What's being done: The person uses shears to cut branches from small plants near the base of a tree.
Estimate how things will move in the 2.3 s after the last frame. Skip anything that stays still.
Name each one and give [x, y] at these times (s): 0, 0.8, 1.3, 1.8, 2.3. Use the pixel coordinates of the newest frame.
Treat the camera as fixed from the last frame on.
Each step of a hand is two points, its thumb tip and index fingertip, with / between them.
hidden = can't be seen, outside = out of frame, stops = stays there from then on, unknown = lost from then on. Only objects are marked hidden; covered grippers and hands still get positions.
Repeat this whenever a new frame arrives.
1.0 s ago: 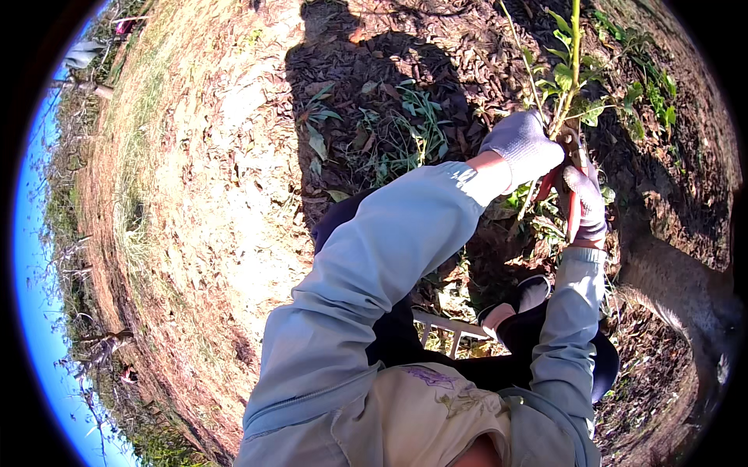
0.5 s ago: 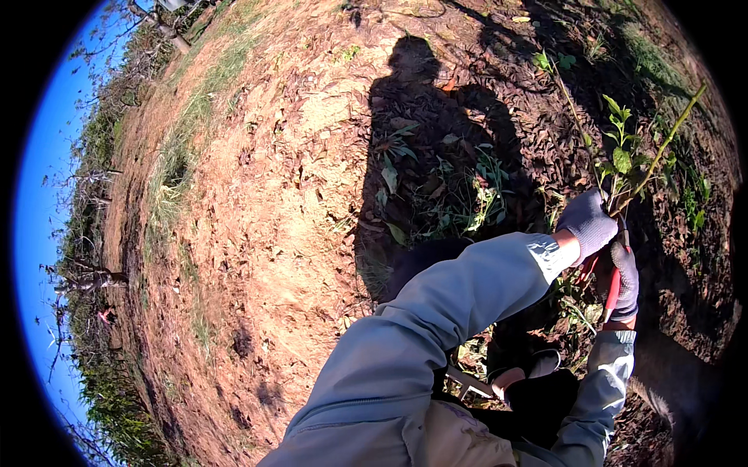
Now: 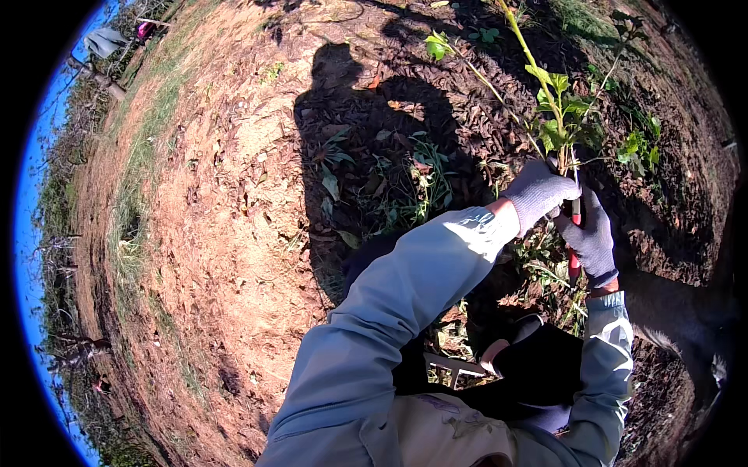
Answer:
red-handled pruning shears: [575, 222] [520, 181] [452, 130] [500, 142] [489, 195]
bunch of leafy cut branches: [559, 123] [487, 103] [389, 83] [434, 85] [421, 163]
left hand: [574, 188]/[569, 192] [532, 144]/[530, 147] [434, 123]/[443, 108] [488, 128]/[487, 129] [475, 187]/[474, 184]
right hand: [557, 218]/[569, 186] [633, 299]/[632, 299] [531, 358]/[537, 361] [531, 363]/[538, 367] [526, 441]/[533, 445]

